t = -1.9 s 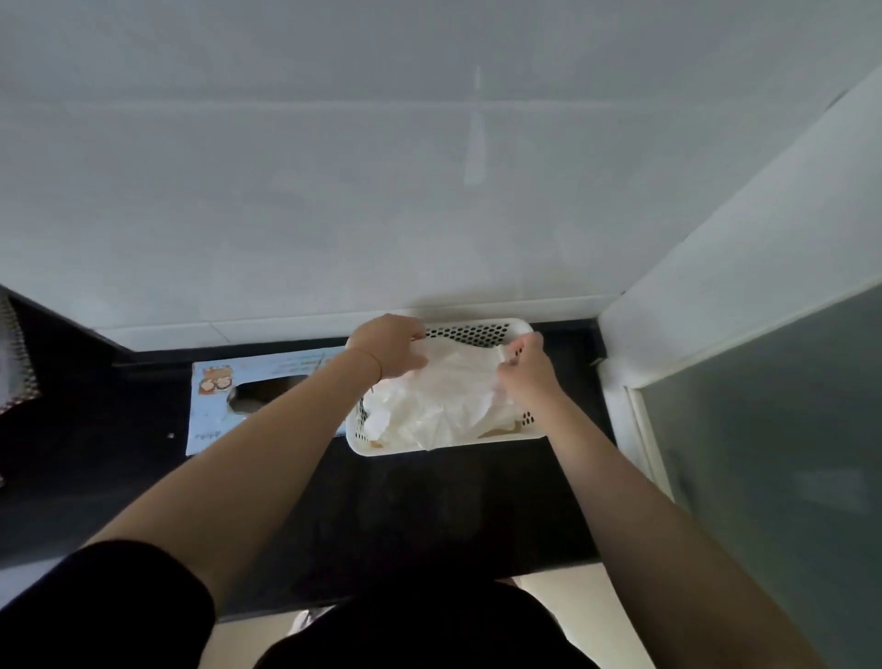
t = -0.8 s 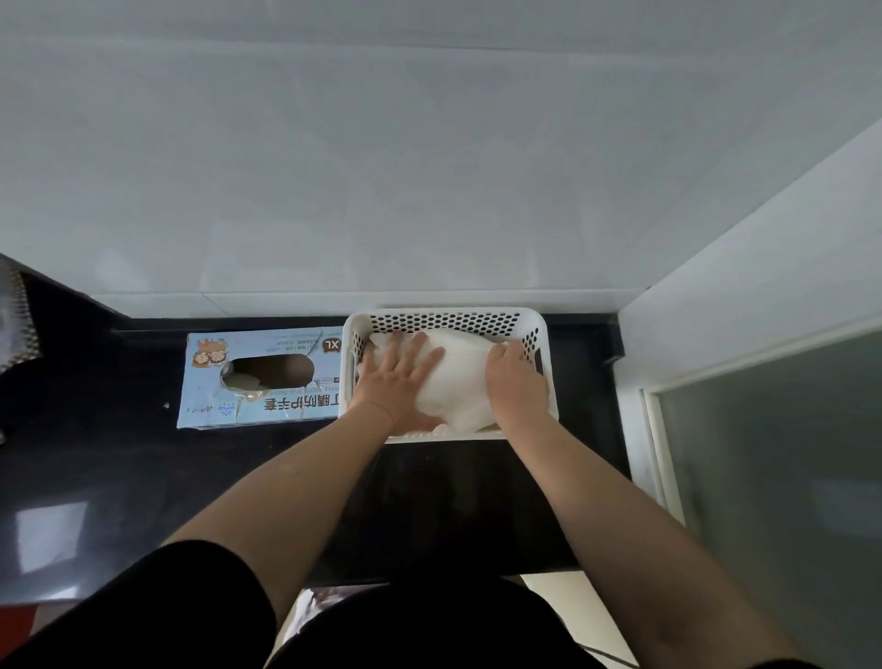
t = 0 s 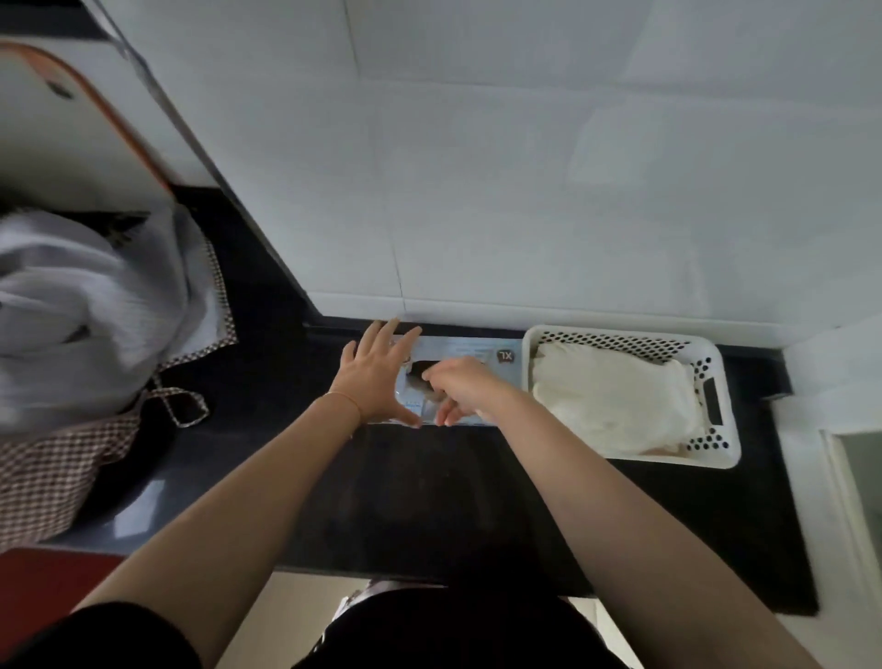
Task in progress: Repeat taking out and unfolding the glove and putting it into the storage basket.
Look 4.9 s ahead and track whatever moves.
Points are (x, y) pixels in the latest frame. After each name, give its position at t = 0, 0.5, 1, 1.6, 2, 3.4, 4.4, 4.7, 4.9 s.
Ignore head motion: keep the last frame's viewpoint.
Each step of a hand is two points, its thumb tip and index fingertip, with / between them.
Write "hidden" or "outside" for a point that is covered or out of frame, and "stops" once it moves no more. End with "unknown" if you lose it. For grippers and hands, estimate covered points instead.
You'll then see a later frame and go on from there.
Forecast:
light blue glove box: (444, 379) (452, 388) (451, 389) (441, 402) stops
white disposable glove: hidden hidden (427, 390) (448, 398) (439, 388) (468, 405) (574, 436) (571, 410) (577, 411)
left hand: (424, 419)/(414, 325) (409, 438)/(407, 337) (406, 439)/(405, 336) (450, 401)/(438, 343) (414, 347)/(422, 360) (471, 331)/(489, 309) (537, 350)/(544, 327) (529, 353)/(507, 367) (525, 368)/(514, 383)
right hand: (434, 382)/(428, 386) (406, 406)/(400, 396) (460, 381)/(466, 380) (462, 351)/(462, 350) (480, 350)/(479, 334) (483, 291)/(506, 306) (563, 295)/(557, 309) (629, 291)/(633, 312) (640, 333)/(626, 348)

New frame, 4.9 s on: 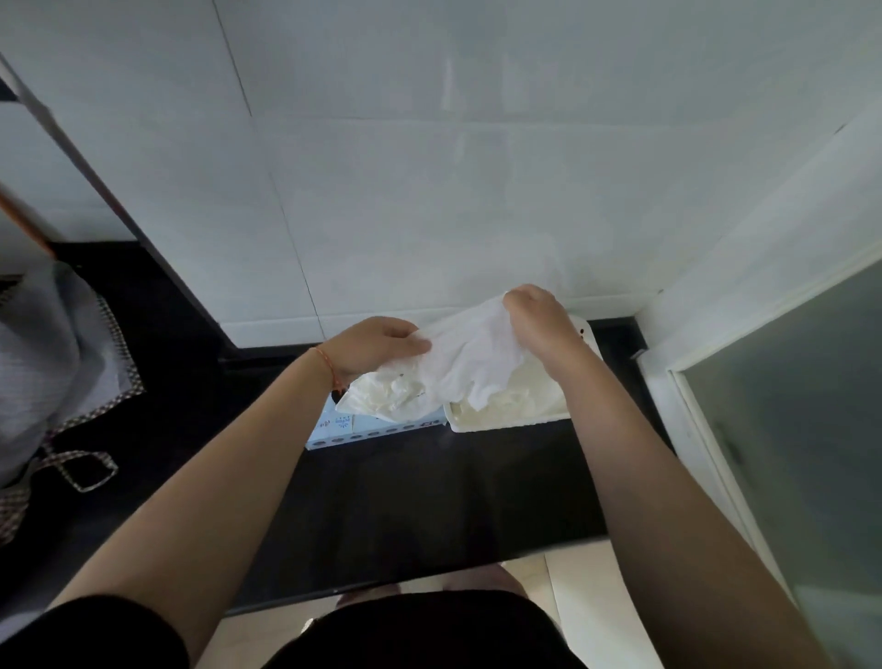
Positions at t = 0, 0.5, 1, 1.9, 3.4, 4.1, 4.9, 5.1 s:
white disposable glove: (466, 353) (499, 383) (531, 379) (525, 378) (510, 385) stops
white disposable glove: hidden hidden hidden hidden (364, 313) (380, 321) (503, 315) (502, 333)
left hand: (432, 348)/(424, 362) (479, 342)/(474, 334) (536, 361)/(530, 344) (531, 409)/(513, 347) (347, 280)/(328, 277) (387, 283)/(375, 284) (476, 320)/(455, 333) (476, 308)/(459, 315)
right hand: (514, 302)/(507, 317) (561, 360)/(555, 341) (570, 357)/(555, 352) (561, 359)/(557, 347) (368, 259)/(379, 272) (389, 299)/(389, 267) (559, 275)/(559, 282) (567, 298)/(562, 295)

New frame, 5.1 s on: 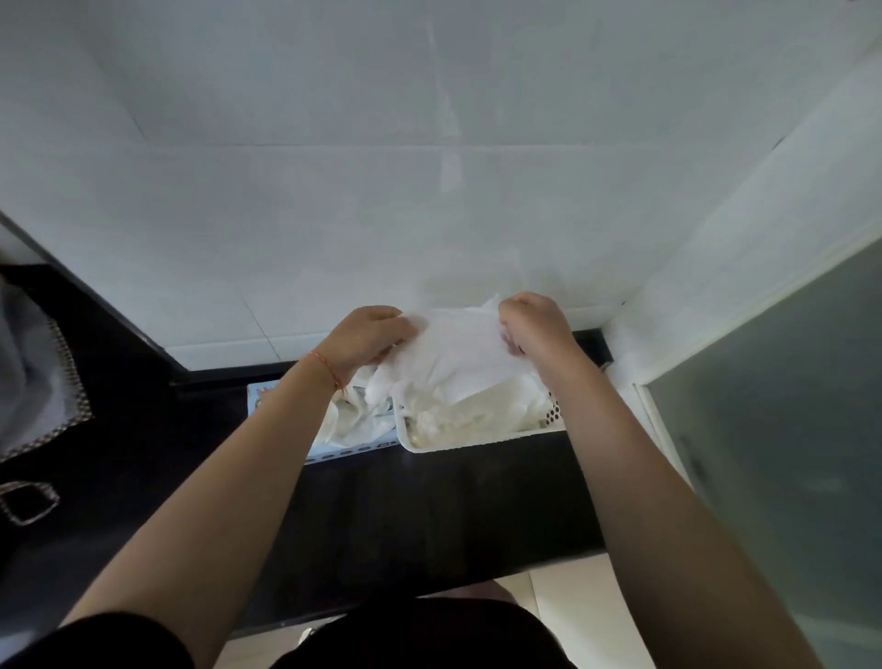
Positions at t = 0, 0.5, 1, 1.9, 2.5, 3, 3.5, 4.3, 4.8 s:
white disposable glove: (448, 355) (478, 394) (491, 392) (476, 394) (476, 394) (476, 394) (476, 394) (476, 394) hidden
white disposable glove: hidden (334, 385) (334, 385) (355, 371) (293, 347) (323, 362) (364, 340) (385, 325) (452, 392)
left hand: (419, 330)/(401, 338) (454, 347)/(454, 340) (485, 391)/(475, 363) (370, 374)/(354, 353) (260, 302)/(271, 320) (322, 284)/(328, 323) (342, 326)/(335, 325) (335, 328)/(329, 344) (432, 359)/(427, 365)
right hand: (511, 319)/(506, 315) (540, 368)/(518, 367) (541, 377)/(530, 369) (437, 366)/(436, 363) (363, 344)/(359, 350) (325, 311)/(331, 303) (354, 286)/(364, 287) (403, 267)/(412, 280) (505, 363)/(498, 358)

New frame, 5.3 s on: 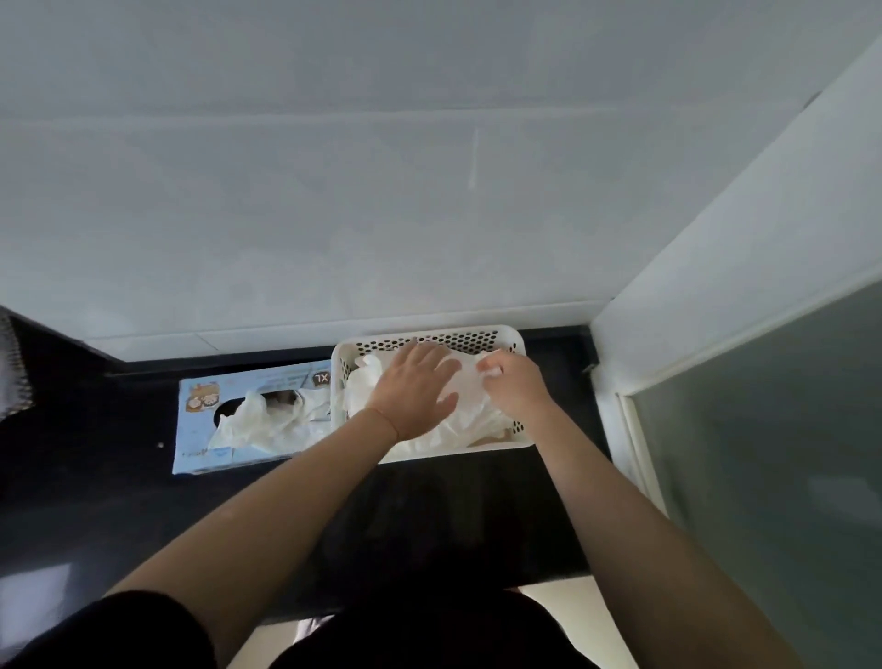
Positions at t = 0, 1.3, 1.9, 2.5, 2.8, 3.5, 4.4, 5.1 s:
white disposable glove: (448, 403) (398, 412) (398, 412) (398, 412) (398, 412) (398, 412) hidden hidden
white disposable glove: hidden (285, 412) (219, 415) (157, 399) (151, 366) (260, 387) (414, 405) (444, 395)
left hand: (454, 391)/(456, 364) (294, 388)/(289, 380) (191, 374)/(192, 384) (208, 325)/(199, 330) (220, 358)/(223, 344) (268, 340)/(274, 346) (383, 347)/(388, 337) (439, 441)/(437, 362)
right hand: (493, 374)/(478, 362) (339, 373)/(334, 369) (286, 383)/(287, 387) (190, 354)/(207, 345) (215, 322)/(204, 297) (331, 316)/(336, 310) (481, 363)/(460, 359) (499, 384)/(493, 360)

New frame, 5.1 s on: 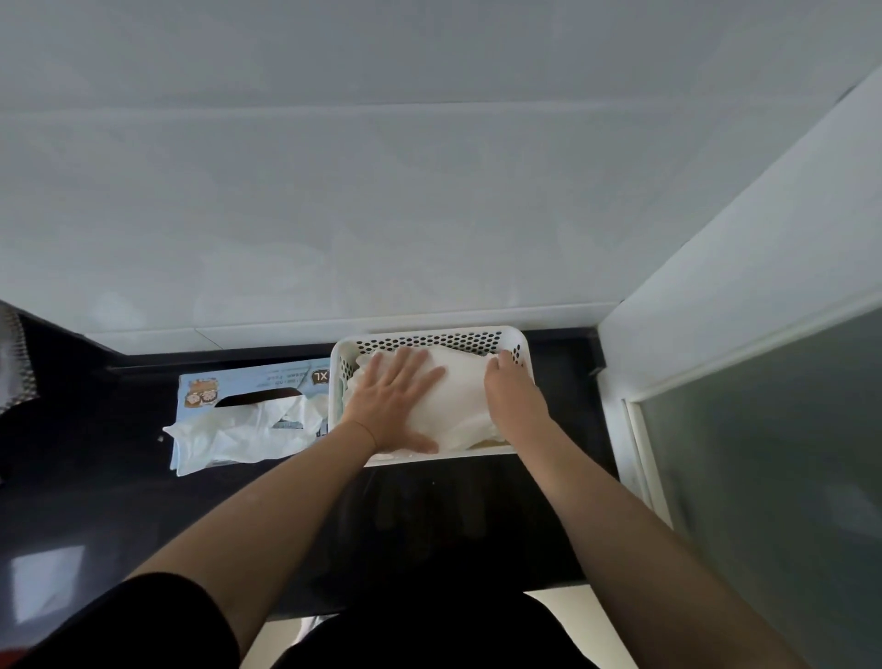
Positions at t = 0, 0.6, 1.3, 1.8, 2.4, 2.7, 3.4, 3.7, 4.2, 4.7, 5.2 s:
white disposable glove: (444, 397) (395, 417) (395, 417) (395, 417) (395, 417) (395, 417) (395, 417) hidden hidden hidden hidden
white disposable glove: (245, 432) (245, 432) (226, 408) (199, 395) (217, 393) (239, 403) (347, 371) (407, 397) (446, 400) (444, 400) (400, 410)
left hand: (438, 443)/(439, 362) (358, 368)/(361, 370) (247, 439)/(229, 428) (184, 357)/(177, 361) (243, 379)/(242, 374) (269, 357)/(269, 362) (324, 342)/(311, 356) (392, 359)/(391, 340) (443, 395)/(446, 360) (433, 439)/(428, 365) (350, 378)/(349, 363)
right hand: (501, 387)/(496, 361) (419, 358)/(421, 348) (262, 385)/(263, 393) (254, 363)/(264, 352) (239, 359)/(236, 353) (248, 350)/(282, 337) (404, 320)/(416, 308) (478, 372)/(477, 366) (497, 372)/(484, 356) (503, 383)/(497, 376) (435, 352)/(437, 326)

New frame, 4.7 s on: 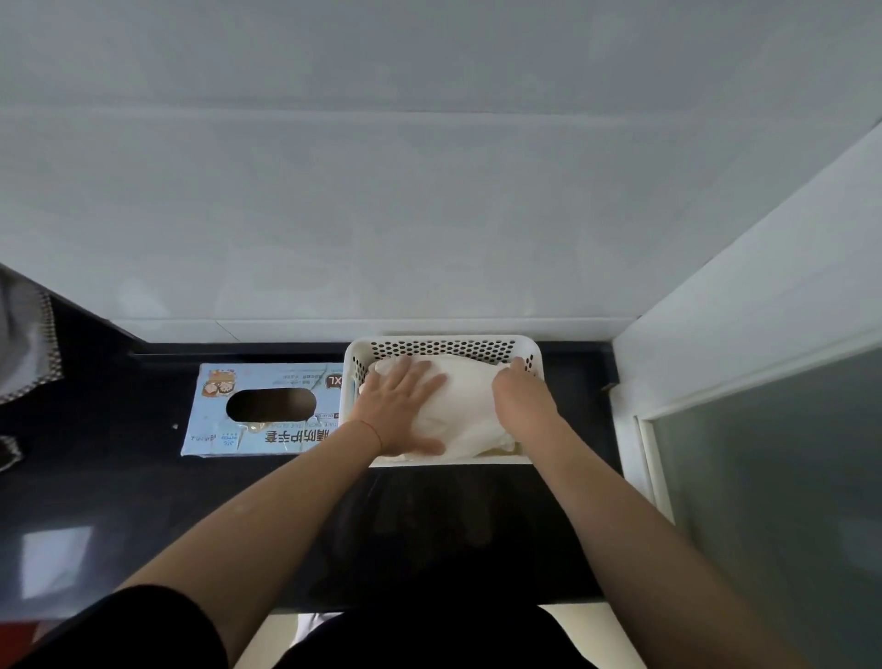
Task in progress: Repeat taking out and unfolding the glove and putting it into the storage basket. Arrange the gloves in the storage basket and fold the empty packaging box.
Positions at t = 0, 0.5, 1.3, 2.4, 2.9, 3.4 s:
light blue glove box: (265, 408) (265, 408) (265, 442) (225, 402) (217, 407) (231, 403)
white disposable glove: (455, 406) (411, 412) stops
left hand: (442, 444)/(441, 370) (364, 378)/(363, 363) (195, 412)/(211, 433) (155, 390)/(158, 391) (232, 393)/(236, 398) (299, 426)/(304, 397)
right hand: (515, 392)/(509, 385) (449, 357)/(452, 332) (189, 466)/(189, 465) (255, 447)/(262, 405) (373, 391)/(386, 375) (390, 463)/(386, 471)

